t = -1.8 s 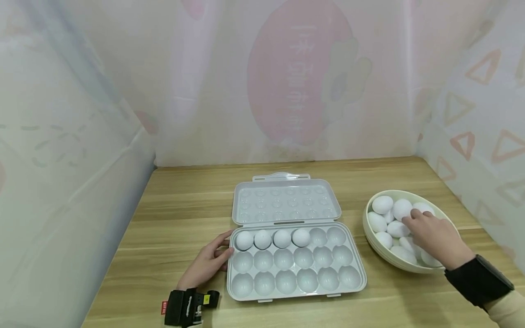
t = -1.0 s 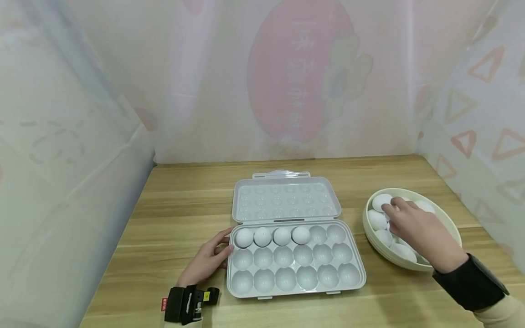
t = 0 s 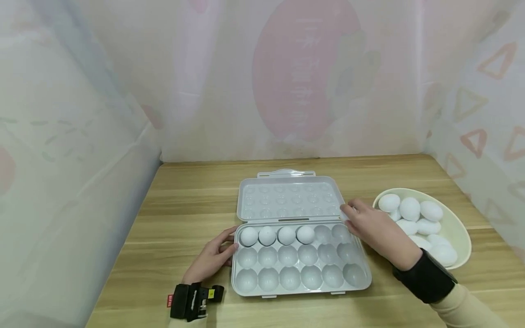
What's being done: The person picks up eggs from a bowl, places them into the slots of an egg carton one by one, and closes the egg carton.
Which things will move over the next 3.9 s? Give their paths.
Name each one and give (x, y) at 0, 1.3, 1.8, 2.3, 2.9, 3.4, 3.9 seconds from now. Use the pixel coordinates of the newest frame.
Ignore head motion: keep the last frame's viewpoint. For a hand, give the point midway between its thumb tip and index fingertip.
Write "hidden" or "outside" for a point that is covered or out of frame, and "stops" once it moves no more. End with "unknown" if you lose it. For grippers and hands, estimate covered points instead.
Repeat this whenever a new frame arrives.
white egg: (346, 214) (323, 234) stops
white egg: (443, 255) (443, 255) (443, 255) hidden hidden (437, 254) (436, 247)
right hand: (338, 216) (315, 231) (344, 225) (386, 227) (417, 244) (421, 252) (419, 244)

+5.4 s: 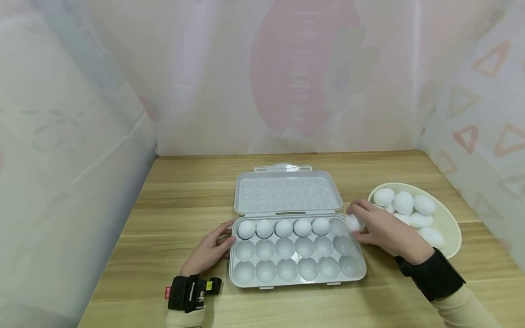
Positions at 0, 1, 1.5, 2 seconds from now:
white egg: (354, 222) (338, 226) stops
right hand: (344, 223) (328, 227) (328, 225) (337, 219)

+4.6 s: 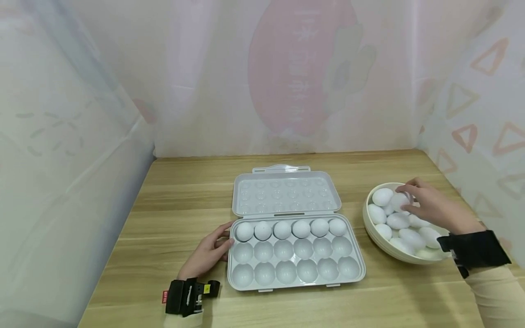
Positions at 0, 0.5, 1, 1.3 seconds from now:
white egg: (399, 201) (390, 201) (370, 205) (355, 207)
right hand: (391, 199) (381, 201) (362, 205) (349, 207)

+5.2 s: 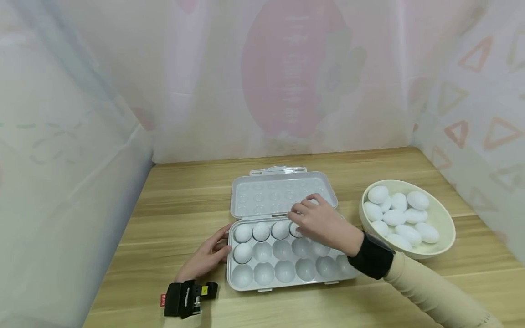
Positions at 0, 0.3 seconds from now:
right hand: (288, 222) (311, 216)

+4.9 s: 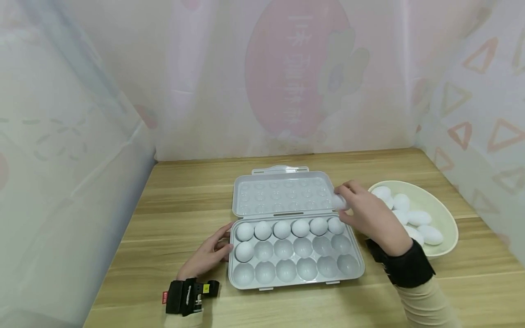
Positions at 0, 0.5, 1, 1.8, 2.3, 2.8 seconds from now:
white egg: (340, 201) (308, 219) (271, 240) (262, 250) stops
right hand: (331, 202) (299, 220) (267, 244) (258, 247) (260, 247) (281, 226)

